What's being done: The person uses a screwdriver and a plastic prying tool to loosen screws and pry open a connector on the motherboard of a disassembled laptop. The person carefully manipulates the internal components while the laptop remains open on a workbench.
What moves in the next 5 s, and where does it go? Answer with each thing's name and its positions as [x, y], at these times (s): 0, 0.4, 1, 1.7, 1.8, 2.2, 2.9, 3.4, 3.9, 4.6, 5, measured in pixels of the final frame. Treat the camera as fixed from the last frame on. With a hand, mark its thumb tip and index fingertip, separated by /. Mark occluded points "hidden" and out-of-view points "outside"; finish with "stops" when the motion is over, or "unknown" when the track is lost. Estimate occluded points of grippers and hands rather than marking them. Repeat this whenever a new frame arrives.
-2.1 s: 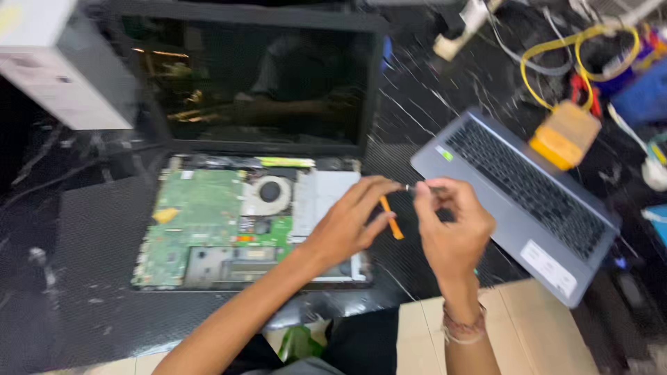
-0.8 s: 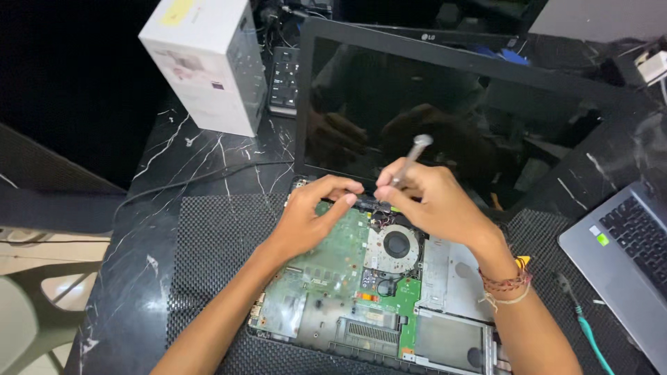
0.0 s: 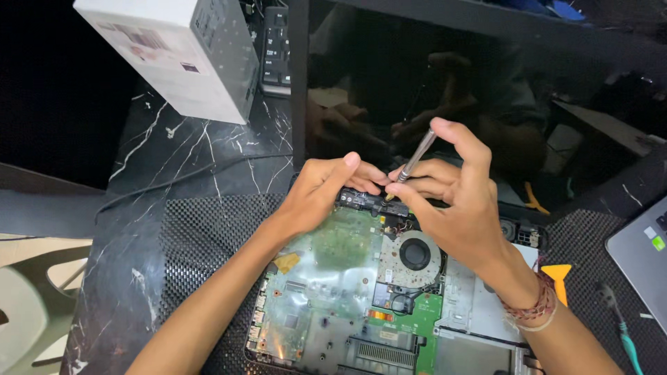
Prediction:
silver precision screwdriver: [413, 161] [407, 166] [403, 178] [399, 191] [403, 188] [389, 188] [400, 183] [400, 190] [392, 188] [397, 190] [390, 192]
left hand: [356, 157]/[385, 180] [361, 158]/[390, 181] [387, 213]/[403, 197] [362, 187]/[395, 175] [367, 171]/[393, 174] [361, 161]/[395, 188] [347, 150]/[395, 191] [356, 155]/[394, 190] stops
right hand: [393, 191]/[437, 128] [388, 194]/[429, 135] [391, 198]/[420, 156] [381, 205]/[430, 176] [389, 196]/[436, 171] [386, 192]/[409, 174] [389, 192]/[427, 164] [400, 201]/[427, 175] [381, 193]/[415, 168] [380, 200]/[421, 169] [386, 196]/[410, 173]

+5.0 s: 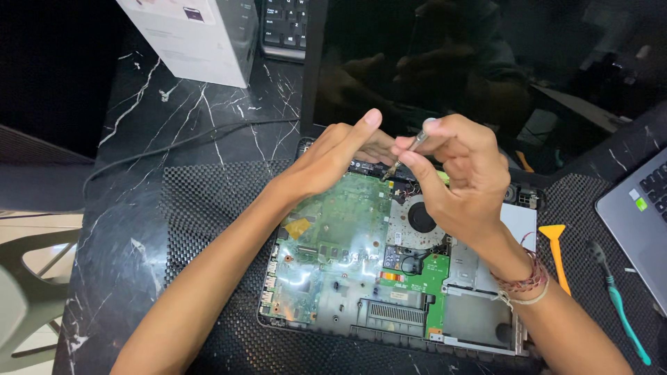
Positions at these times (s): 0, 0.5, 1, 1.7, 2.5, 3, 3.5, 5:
left hand: [375, 115]/[409, 153] [375, 114]/[406, 156] [376, 114]/[409, 153] [375, 115]/[407, 154] [375, 114]/[408, 150] [377, 115]/[402, 162] [376, 116]/[409, 150] [378, 115]/[401, 166]
right hand: [403, 155]/[432, 128] [403, 160]/[450, 125] [399, 152]/[434, 126] [407, 159]/[431, 134] [401, 155]/[434, 125] [409, 157]/[431, 129] stops

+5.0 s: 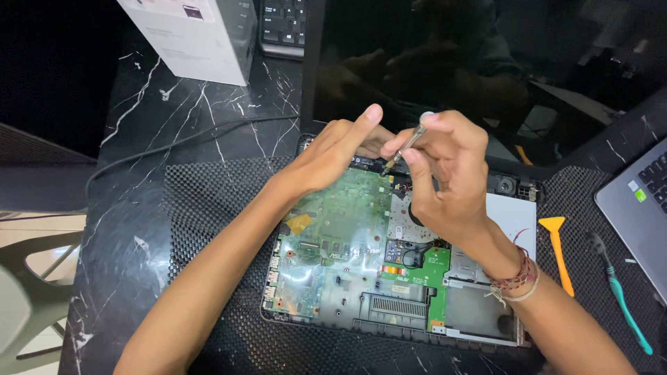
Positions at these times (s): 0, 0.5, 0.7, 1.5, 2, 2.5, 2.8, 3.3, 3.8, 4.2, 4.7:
silver precision screwdriver: [407, 144] [411, 143] [412, 142] [414, 145] [416, 136] [413, 136] [415, 140] [424, 136] [418, 134] stops
left hand: [376, 109]/[400, 160] [396, 173]/[397, 172] [401, 176]/[386, 172] [392, 178]/[389, 166] [365, 161]/[399, 148] [362, 160]/[400, 153] [368, 156]/[399, 152] [362, 159]/[400, 154] [363, 156]/[394, 158] stops
right hand: [409, 152]/[429, 123] [393, 153]/[431, 126] [391, 154]/[430, 124] [400, 157]/[435, 128] [414, 141]/[443, 107] [406, 143]/[440, 102] [403, 150]/[440, 117] [418, 144]/[452, 108] [414, 143]/[442, 107] [403, 146]/[432, 106] [408, 146]/[442, 108]

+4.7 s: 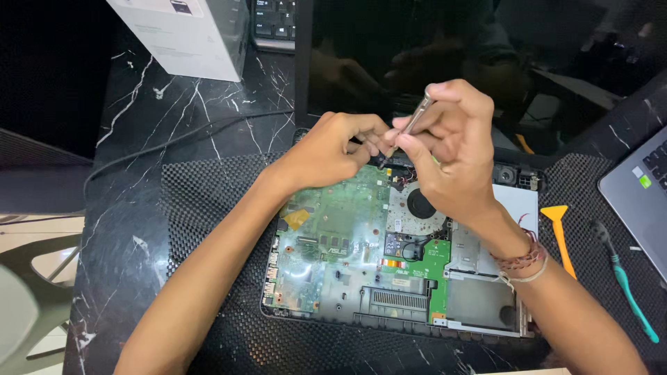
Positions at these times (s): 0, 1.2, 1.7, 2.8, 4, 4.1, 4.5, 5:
silver precision screwdriver: [410, 126] [408, 130] [436, 114] [442, 108] [443, 119] [443, 128] [428, 149] [435, 147]
left hand: [360, 149]/[389, 151] [358, 151]/[390, 150] [365, 155]/[397, 150] [367, 161]/[391, 151] [369, 98]/[402, 132] [366, 95]/[401, 129] [359, 91]/[400, 126] [386, 164]/[402, 148]
right hand: [402, 136]/[435, 96] [393, 145]/[434, 101] [426, 129]/[468, 88] [425, 129]/[471, 89] [426, 138]/[478, 89] [425, 144]/[463, 105] [450, 130]/[403, 160] [416, 153]/[410, 127]

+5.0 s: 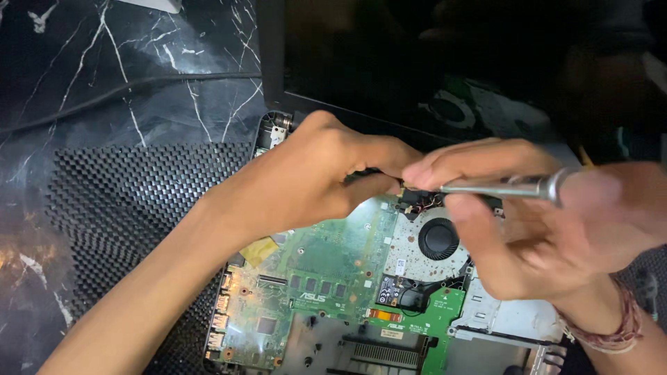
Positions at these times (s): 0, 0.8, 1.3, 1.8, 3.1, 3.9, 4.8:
silver precision screwdriver: [488, 189] [470, 191] [479, 173] [478, 179] [451, 179] [477, 190] [473, 183]
left hand: [400, 192]/[429, 172] [416, 196]/[400, 188] [359, 157]/[422, 111] [351, 148]/[418, 112] [353, 149]/[418, 120] [361, 149]/[420, 122] [362, 149]/[422, 123]
right hand: [453, 194]/[454, 152] [436, 202]/[525, 187] [437, 170]/[526, 143] [441, 206]/[440, 150] [421, 195]/[448, 161] [485, 209]/[430, 199] [462, 217]/[506, 153]

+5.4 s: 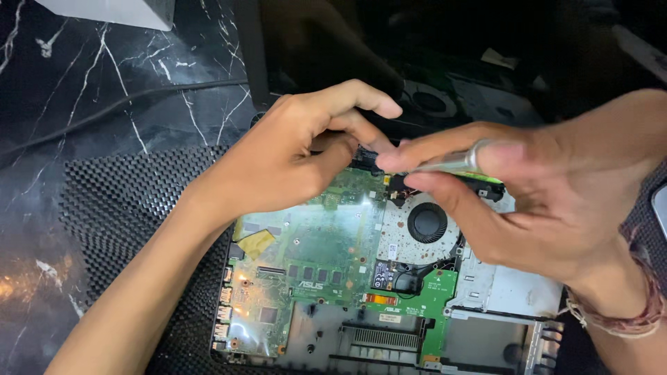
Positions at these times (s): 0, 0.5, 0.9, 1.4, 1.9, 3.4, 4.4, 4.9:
silver precision screwdriver: [443, 164] [436, 152] [442, 152] [449, 130] [445, 146] [421, 161] hidden hidden
left hand: [343, 143]/[395, 116] [343, 142]/[395, 115] [349, 141]/[396, 116] [351, 140]/[394, 116] [384, 180]/[399, 172] [363, 175]/[388, 181] [347, 155]/[373, 143] [359, 151]/[378, 140]
right hand: [438, 185]/[449, 134] [418, 154]/[455, 115] [432, 169]/[452, 131] [430, 139]/[474, 121] [412, 143]/[461, 107] [385, 165]/[433, 140] unknown

